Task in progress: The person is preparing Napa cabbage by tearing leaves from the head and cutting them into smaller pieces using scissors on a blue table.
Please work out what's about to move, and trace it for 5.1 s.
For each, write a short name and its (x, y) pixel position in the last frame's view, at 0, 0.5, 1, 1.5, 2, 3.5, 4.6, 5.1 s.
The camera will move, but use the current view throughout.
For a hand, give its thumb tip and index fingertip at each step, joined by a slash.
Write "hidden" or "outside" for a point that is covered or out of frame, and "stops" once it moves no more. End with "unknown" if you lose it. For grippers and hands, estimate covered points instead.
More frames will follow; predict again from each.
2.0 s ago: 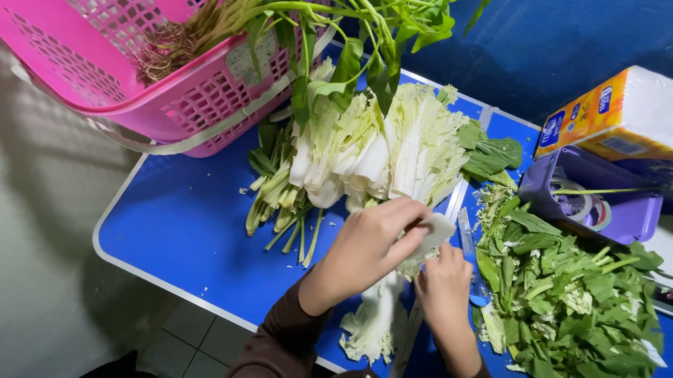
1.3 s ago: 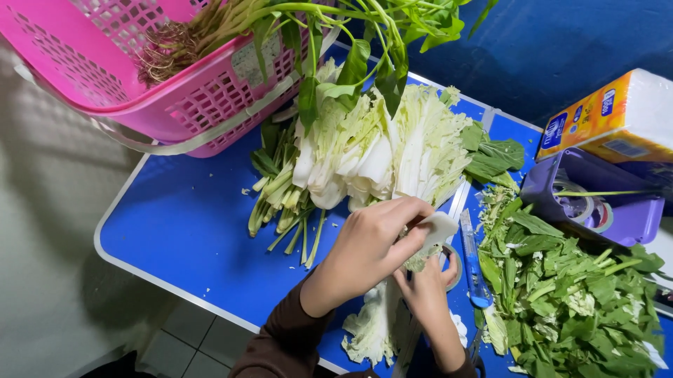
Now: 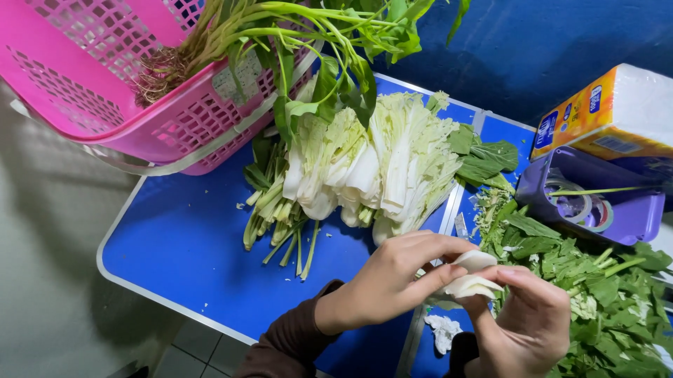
left hand: (461, 270)/(474, 252) (456, 272)/(474, 258) (454, 273)/(474, 247) (450, 265)/(472, 247) (457, 281)/(480, 256) (381, 228)/(385, 207) (475, 276)/(488, 253) (479, 284)/(466, 235)
right hand: (467, 289)/(509, 276) (472, 279)/(515, 275) (476, 278)/(515, 275) (496, 284)/(520, 286) (501, 286)/(526, 285) (460, 287)/(461, 267) (503, 284)/(514, 282) (512, 306)/(527, 310)

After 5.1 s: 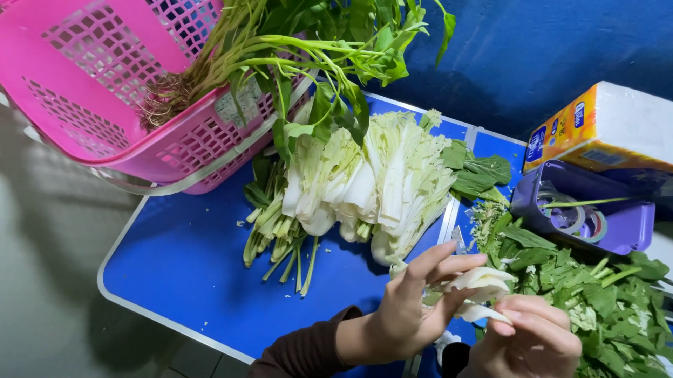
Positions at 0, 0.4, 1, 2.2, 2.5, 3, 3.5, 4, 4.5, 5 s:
small stack of napa cabbage leaves: (475, 290) (474, 286) (481, 298) (474, 302) (469, 295) (417, 251) (409, 249) (403, 253) (436, 269) (412, 323)
left hand: (468, 294)/(453, 246) (458, 280)/(474, 259) (465, 304)/(484, 277) (455, 299)/(476, 279) (466, 312)/(474, 276) (399, 256)/(395, 233) (394, 252)/(388, 236) (388, 247)/(386, 233) (441, 275)/(445, 250) (436, 283)/(444, 270)
right hand: (501, 315)/(516, 319) (494, 302)/(509, 311) (505, 300)/(521, 290) (497, 314)/(515, 315) (487, 310)/(511, 313) (437, 286)/(456, 264) (440, 262)/(446, 258) (431, 269)/(436, 268) (454, 299)/(484, 276) (538, 296)/(555, 273)

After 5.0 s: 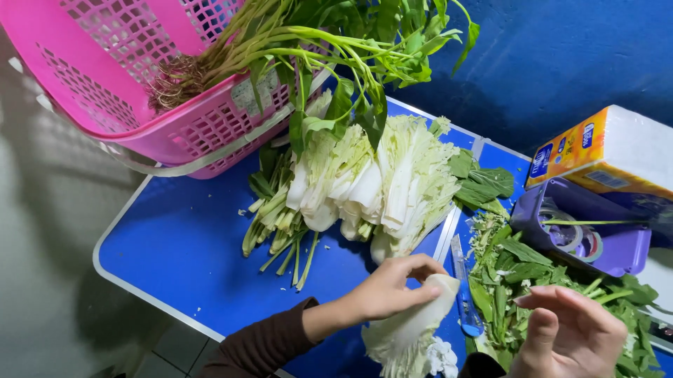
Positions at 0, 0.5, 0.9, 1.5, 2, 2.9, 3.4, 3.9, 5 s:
small stack of napa cabbage leaves: (412, 328) (387, 337) (380, 334) stops
single napa cabbage leaf: hidden hidden (399, 193) (401, 188) (417, 196) (401, 235) (409, 231) (427, 238) (428, 238)
blue utility knife: (464, 289) (464, 289) (464, 289) (464, 289) (464, 289) (473, 276) (492, 283) (454, 289) (478, 290)
left hand: (439, 289)/(447, 277) (398, 286)/(402, 269) (404, 284)/(400, 258) (382, 221)/(407, 203) (387, 211)/(405, 196) (402, 237)/(407, 207) (423, 228)/(423, 226) (442, 235)/(439, 232) (442, 240)/(439, 231)
right hand: (543, 310)/(560, 289) (547, 312)/(562, 292) (542, 309)/(553, 291) (564, 322)/(564, 304) (498, 305)/(505, 288) (467, 299)/(480, 288) (475, 304)/(481, 272) (450, 304)/(438, 284) (476, 306)/(460, 275)

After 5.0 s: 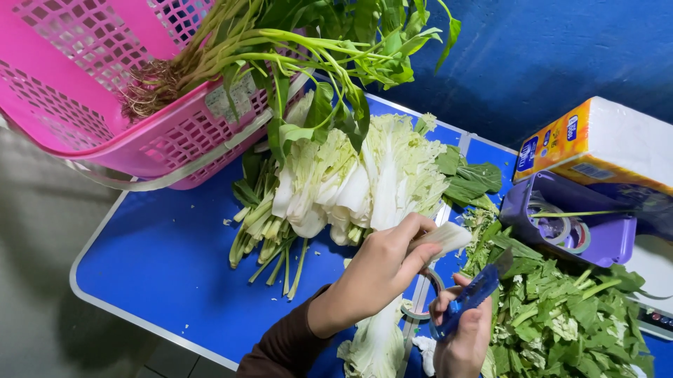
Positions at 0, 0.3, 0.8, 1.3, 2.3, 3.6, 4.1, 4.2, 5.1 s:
single napa cabbage leaf: (421, 244) (423, 252) (427, 255) (427, 254) (427, 256) (404, 250) (404, 250) (404, 247) (403, 259)
blue utility knife: (473, 294) (445, 316) (437, 317) (435, 315) (437, 313) (449, 297) (446, 296) stops
left hand: (436, 247)/(432, 238) (438, 256)/(429, 248) (430, 258)/(431, 253) (433, 259)/(430, 253) (434, 259)/(434, 248) (442, 250)/(439, 246) (435, 256)/(438, 259) (433, 252)/(440, 258) (447, 259)/(437, 262)
right hand: (472, 311)/(455, 278) (446, 334)/(466, 296) (438, 335)/(458, 295) (437, 332)/(453, 292) (439, 329)/(455, 289) (451, 315)/(440, 282) (449, 311)/(436, 281) (445, 309)/(438, 278) (445, 311)/(434, 286)

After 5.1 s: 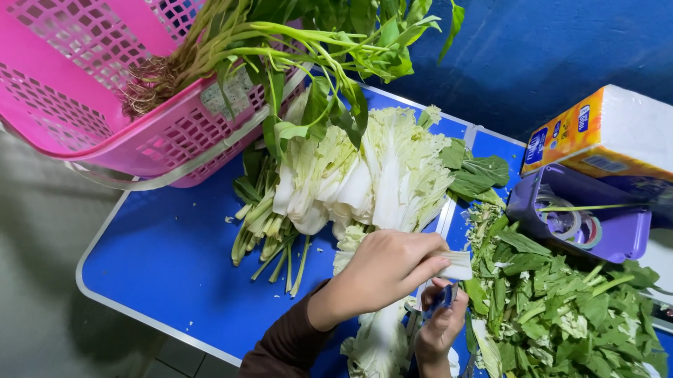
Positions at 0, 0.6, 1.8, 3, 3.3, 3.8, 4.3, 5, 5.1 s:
single napa cabbage leaf: (402, 258) (401, 253) (401, 257) (401, 264) (404, 264) (403, 260) (387, 243) (401, 260) (401, 262)
blue utility knife: (445, 297) (453, 301) (453, 301) (502, 293) (500, 291) (485, 293) (452, 288) (443, 304) (443, 304)
left hand: (446, 259)/(437, 261) (447, 258)/(437, 262) (442, 262)/(432, 267) (447, 273)/(436, 281) (446, 272)/(433, 279) (447, 268)/(433, 274) (406, 253)/(427, 249) (437, 255)/(444, 248) (436, 258)/(443, 251)
right hand: (447, 310)/(436, 283) (454, 313)/(443, 286) (455, 313)/(444, 288) (496, 295)/(515, 269) (489, 294)/(532, 273) (473, 292)/(511, 267) (465, 283)/(458, 258) (449, 311)/(429, 291) (450, 311)/(431, 288)

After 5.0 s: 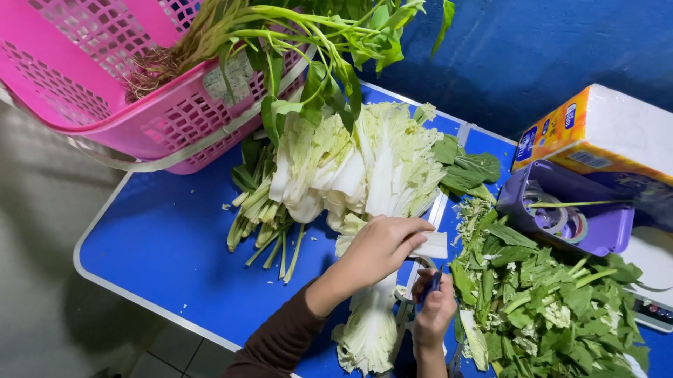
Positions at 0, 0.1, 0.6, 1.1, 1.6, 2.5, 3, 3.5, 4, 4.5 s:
single napa cabbage leaf: (391, 240) (391, 241) (393, 244) (403, 265) (397, 283) (369, 246) (365, 248) stops
blue utility knife: (431, 287) (431, 287) (433, 285) (451, 291) (447, 288) (453, 275) (430, 278) (444, 283) (489, 286) (489, 286)
left hand: (426, 235)/(433, 230) (424, 237)/(431, 232) (426, 240)/(427, 239) (424, 258)/(422, 253) (415, 268)/(410, 263) (391, 247)/(408, 240) (384, 248)/(404, 242) (389, 264)/(408, 268) (381, 259)/(403, 258) (381, 255)/(403, 256)
right hand: (437, 292)/(419, 276) (437, 292)/(421, 273) (438, 296)/(427, 266) (431, 282)/(445, 263) (426, 272)/(424, 276) (434, 272)/(448, 249) (419, 274)/(427, 247) (421, 271)/(418, 276) (473, 279)/(487, 261) (467, 275)/(473, 270)

